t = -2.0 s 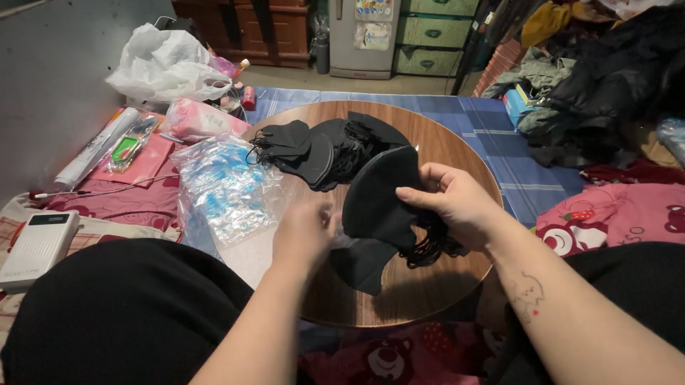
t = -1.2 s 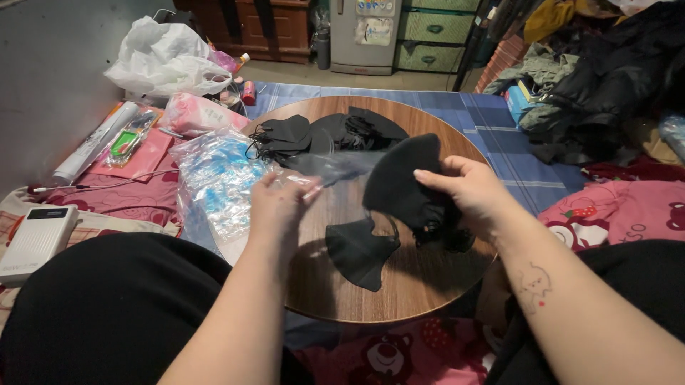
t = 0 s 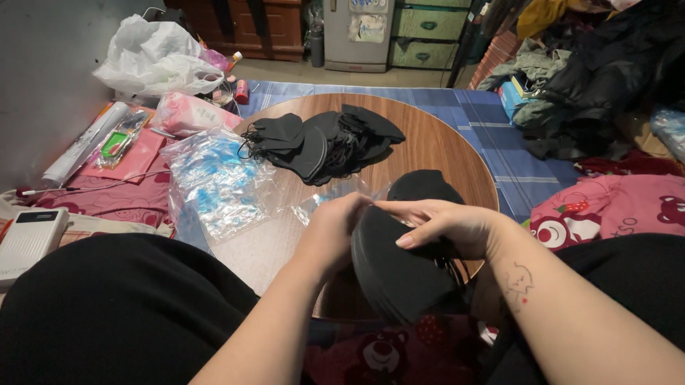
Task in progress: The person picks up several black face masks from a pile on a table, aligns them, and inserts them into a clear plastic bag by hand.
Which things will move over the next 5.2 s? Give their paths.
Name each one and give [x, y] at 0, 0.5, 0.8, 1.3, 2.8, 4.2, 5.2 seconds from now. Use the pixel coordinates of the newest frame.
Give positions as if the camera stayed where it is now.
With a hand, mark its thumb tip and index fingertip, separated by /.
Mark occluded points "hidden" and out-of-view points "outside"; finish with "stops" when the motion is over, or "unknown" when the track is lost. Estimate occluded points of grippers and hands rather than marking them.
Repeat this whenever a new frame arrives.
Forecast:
stack of black face masks: [400, 262] [400, 262] [403, 268] [396, 259] [382, 218] [367, 215] [375, 185]
clear plastic bag: [319, 203] [362, 192] [327, 196] [321, 205] [337, 181] [377, 210] [382, 177]
left hand: [376, 230]/[374, 206] [352, 203]/[359, 191] [370, 219]/[369, 203] [358, 213]/[366, 192] [377, 198]/[390, 179] [374, 206]/[363, 208] [342, 173]/[343, 174]
right hand: [402, 243]/[369, 210] [406, 240]/[381, 206] [406, 242]/[362, 207] [397, 236]/[362, 204] [380, 208]/[381, 198] [377, 215]/[377, 194] [391, 170]/[393, 172]

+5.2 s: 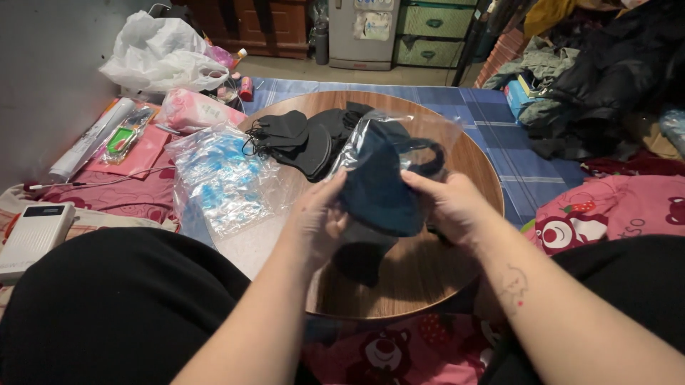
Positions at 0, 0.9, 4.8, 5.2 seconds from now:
clear plastic bag: [387, 176] [361, 190] hidden hidden
left hand: [348, 172]/[349, 173] [331, 174]/[335, 175] [360, 272]/[352, 274] [378, 261]/[375, 264]
right hand: [397, 169]/[399, 171] [391, 186]/[391, 177] unknown

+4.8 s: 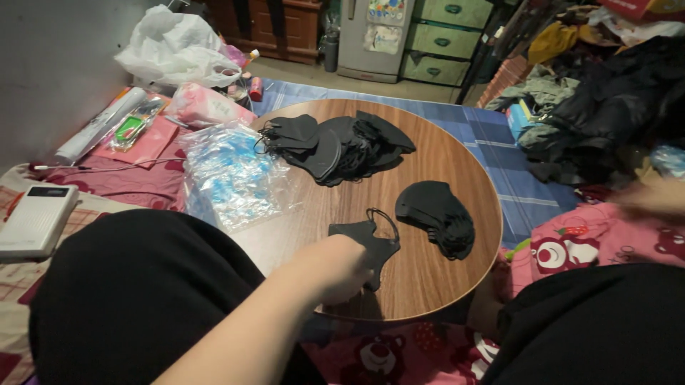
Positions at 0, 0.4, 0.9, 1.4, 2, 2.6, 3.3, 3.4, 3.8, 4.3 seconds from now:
loose bunch of black face masks: [353, 147] [353, 147] [353, 147] [354, 132] [376, 165] [405, 222] stops
small bunch of black face masks: [303, 144] [303, 144] [303, 144] [303, 144] [303, 144] [303, 144] [303, 144] [291, 136] [294, 149] [354, 75]
left hand: [367, 276]/[358, 277] [385, 267]/[380, 270] [400, 284]/[387, 280] [403, 276]/[393, 282] [391, 288]/[381, 291] [397, 293]/[385, 294] [386, 299]/[386, 292] [393, 295]/[387, 292] [397, 297]/[385, 291] [392, 295]/[386, 291]

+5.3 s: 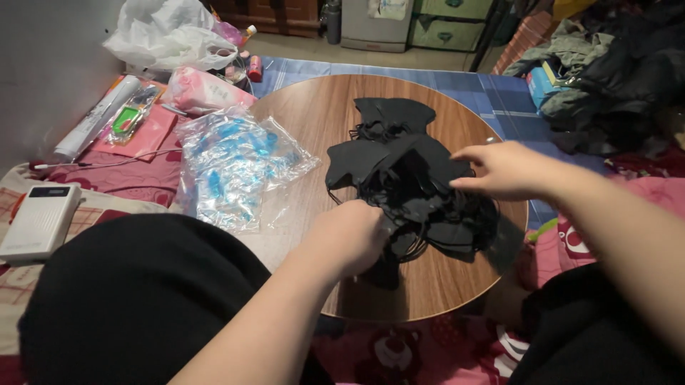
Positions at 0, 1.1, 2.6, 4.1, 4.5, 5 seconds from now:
black face mask: [430, 160] [452, 135] hidden [377, 225] stops
black face mask: hidden hidden [440, 153] [383, 225] stops
left hand: [375, 230]/[369, 244] [373, 234]/[368, 241] [362, 222]/[355, 223] [364, 176]/[358, 187] stops
right hand: [451, 185]/[455, 160] [473, 132]/[491, 111] [458, 148]/[470, 134] [449, 188]/[476, 175] [452, 191]/[477, 169] [450, 193]/[476, 171]

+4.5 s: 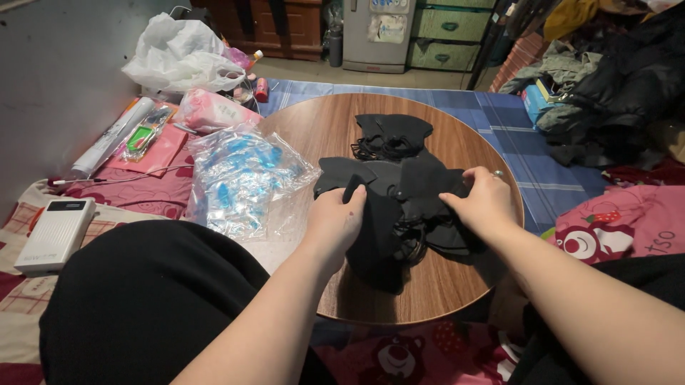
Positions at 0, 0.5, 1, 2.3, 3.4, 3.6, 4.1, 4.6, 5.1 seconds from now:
black face mask: [372, 230] [373, 230] [373, 231] [378, 228] [377, 228] [373, 223] [362, 212] [360, 212] [365, 215]
black face mask: [432, 185] [432, 186] [434, 184] [399, 228] [400, 225] [389, 221] [376, 207] stops
black face mask: hidden hidden hidden hidden hidden hidden [431, 188] [433, 187] [440, 155]
left hand: [357, 187]/[353, 198] [358, 189]/[353, 198] [358, 189]/[354, 198] [402, 177]/[405, 207] [401, 199]/[401, 198] [384, 188]/[389, 190] [347, 175]/[350, 175] [348, 174]/[346, 174] [356, 178]/[354, 181]
right hand: [445, 199]/[468, 178] [443, 201]/[468, 180] [447, 192]/[462, 178] [396, 199]/[401, 188] [392, 191]/[400, 184] [391, 200]/[394, 195] [434, 195]/[458, 185] [429, 213]/[463, 195] [453, 140]/[462, 142]

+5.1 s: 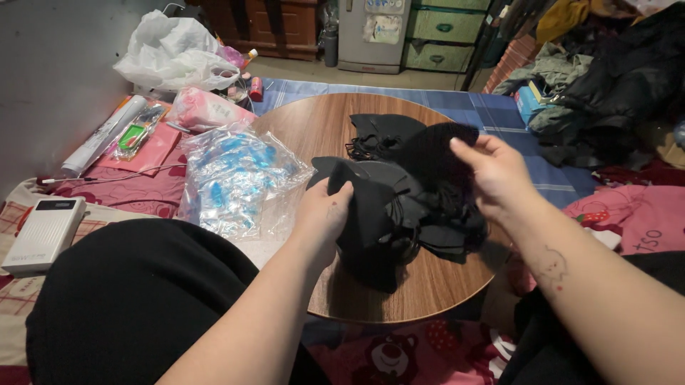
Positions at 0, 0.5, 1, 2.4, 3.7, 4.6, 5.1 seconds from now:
black face mask: [359, 214] [369, 223] [373, 224] [365, 217] [369, 231] [371, 237] [373, 236]
black face mask: [433, 155] [400, 223] [389, 221] [378, 214] [379, 229] [380, 237] [381, 237]
black face mask: hidden hidden hidden hidden [433, 175] [431, 203] [434, 201]
left hand: [350, 177]/[348, 181] [392, 181]/[394, 194] [351, 152]/[382, 196] [349, 175]/[352, 184] [360, 189]/[358, 195] [367, 195]/[364, 200] [368, 202]/[370, 207]
right hand: [446, 140]/[455, 142] [390, 198]/[397, 190] [386, 199]/[394, 192] [422, 184]/[428, 189] [433, 194]/[451, 192] [434, 213]/[466, 184] [436, 211]/[463, 177]

